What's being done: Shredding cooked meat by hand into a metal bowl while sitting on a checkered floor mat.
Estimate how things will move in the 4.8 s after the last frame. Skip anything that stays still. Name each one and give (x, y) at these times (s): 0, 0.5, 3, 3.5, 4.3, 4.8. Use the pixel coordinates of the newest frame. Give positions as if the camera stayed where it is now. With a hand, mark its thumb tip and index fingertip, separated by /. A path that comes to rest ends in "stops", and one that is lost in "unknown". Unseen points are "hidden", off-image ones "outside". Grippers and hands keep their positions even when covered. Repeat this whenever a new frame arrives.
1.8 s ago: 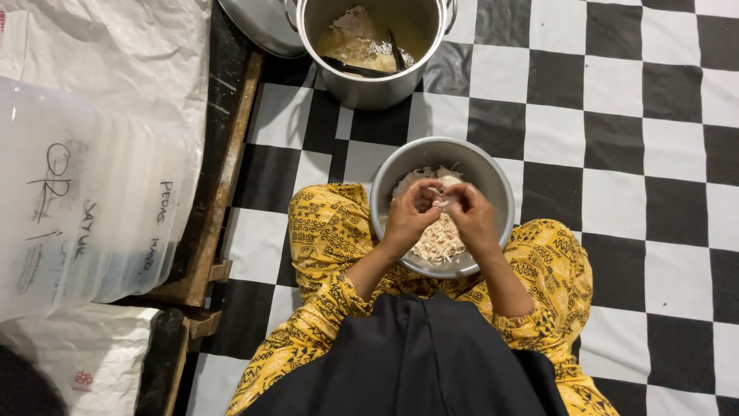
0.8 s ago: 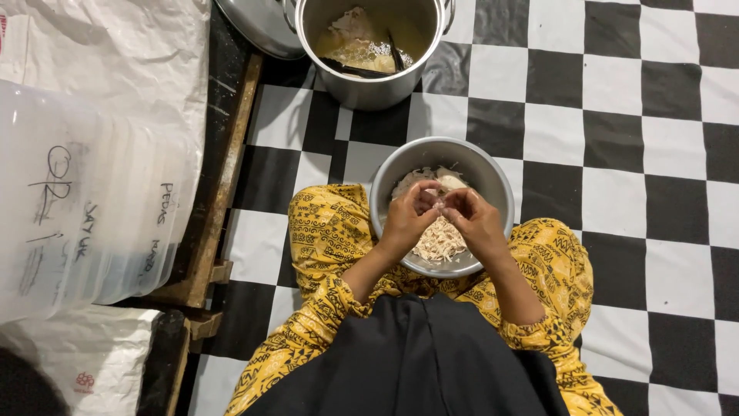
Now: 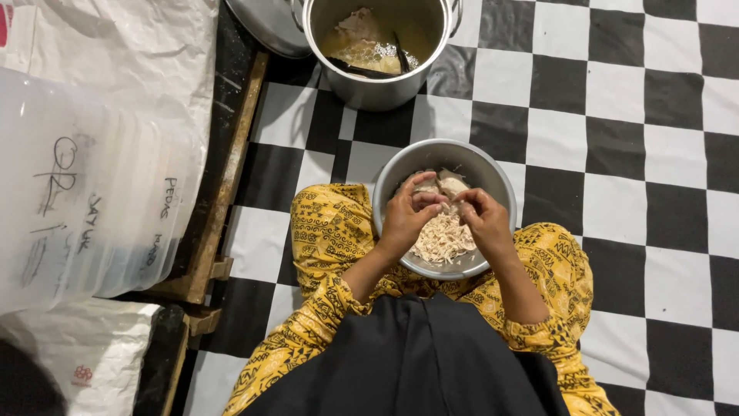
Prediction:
small piece of cooked chicken: (442, 205) (452, 205) (439, 230) (440, 234) (436, 215) (424, 227)
left hand: (441, 207)/(432, 171) (455, 206)/(447, 166) (444, 225)/(442, 218) (447, 235)/(446, 226) (443, 217)/(442, 207) (428, 229)/(429, 219)

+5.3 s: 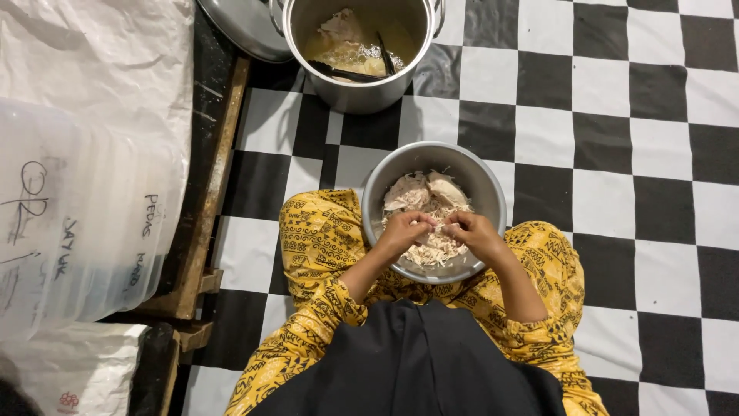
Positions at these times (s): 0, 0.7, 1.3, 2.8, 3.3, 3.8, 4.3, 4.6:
small piece of cooked chicken: (436, 225) (436, 218) (429, 214) (438, 207) (442, 211) (438, 208) (436, 208) (446, 204)
left hand: (429, 227)/(433, 221) (441, 224)/(439, 212) (437, 223)/(434, 211) (441, 213)/(438, 197) (442, 216)/(439, 202) (440, 214)/(435, 193) (437, 212)/(429, 187) (436, 212)/(435, 203)
right hand: (444, 230)/(444, 227) (470, 209)/(470, 196) (460, 216)/(464, 195) (443, 215)/(446, 206) (452, 214)/(447, 205) (458, 215)/(449, 209) (442, 219)/(442, 211) (461, 208)/(452, 192)

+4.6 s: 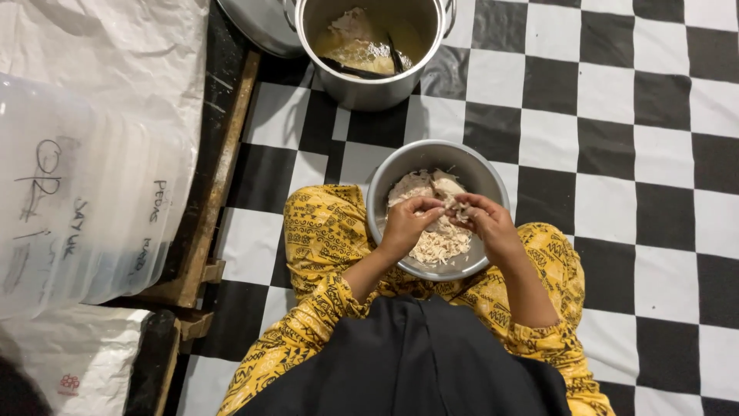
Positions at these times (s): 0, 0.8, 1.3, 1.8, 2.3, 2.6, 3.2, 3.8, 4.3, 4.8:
small piece of cooked chicken: (451, 207) (452, 210) (455, 206) (455, 210) (448, 210) (439, 208) (435, 208) (448, 211) stops
right hand: (467, 211)/(458, 195) (458, 219)/(454, 204) (463, 210)/(468, 200) (455, 216)/(463, 194) (454, 219)/(457, 207) (469, 212)/(465, 206) (469, 207)/(466, 198) (460, 214)/(455, 200) (467, 210)/(463, 201) (460, 215)/(455, 206)

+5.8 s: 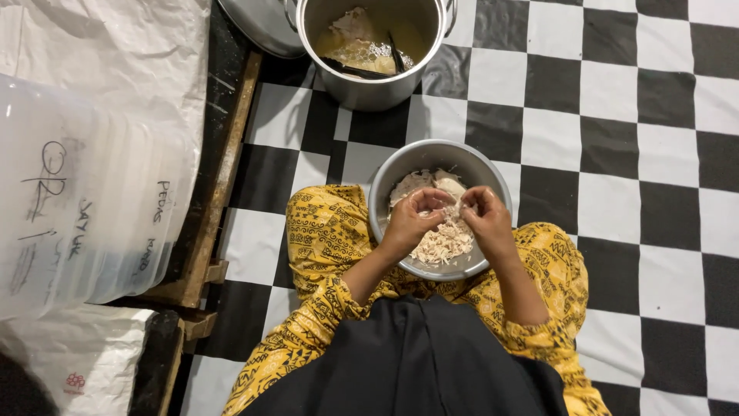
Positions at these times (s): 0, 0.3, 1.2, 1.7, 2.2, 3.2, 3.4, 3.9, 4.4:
left hand: (447, 216)/(447, 195) (448, 219)/(448, 193) (448, 221)/(443, 218) (451, 223)/(444, 220) (452, 230)/(447, 222) (452, 217)/(448, 205) (456, 222)/(452, 212) (452, 223)/(452, 211) (453, 221)/(449, 201)

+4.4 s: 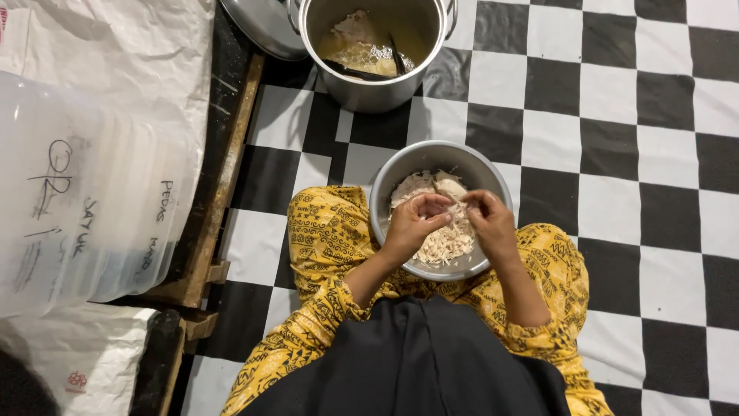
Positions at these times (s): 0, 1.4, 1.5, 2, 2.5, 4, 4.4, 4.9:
small piece of cooked chicken: (454, 210) (432, 212) (431, 216) (425, 214) (428, 213) (437, 213) (436, 213) (445, 209)
left hand: (454, 220)/(450, 200) (432, 218)/(432, 210) (430, 221)/(426, 217) (424, 223)/(422, 218) (421, 220)/(430, 200) (443, 219)/(436, 204) (442, 216)/(437, 201) (441, 210)/(440, 200)
right hand: (468, 215)/(461, 207) (455, 225)/(457, 221) (447, 227)/(445, 223) (423, 225)/(429, 216) (445, 228)/(447, 215) (444, 225)/(446, 212) (445, 225)/(446, 210) (448, 217)/(451, 209)

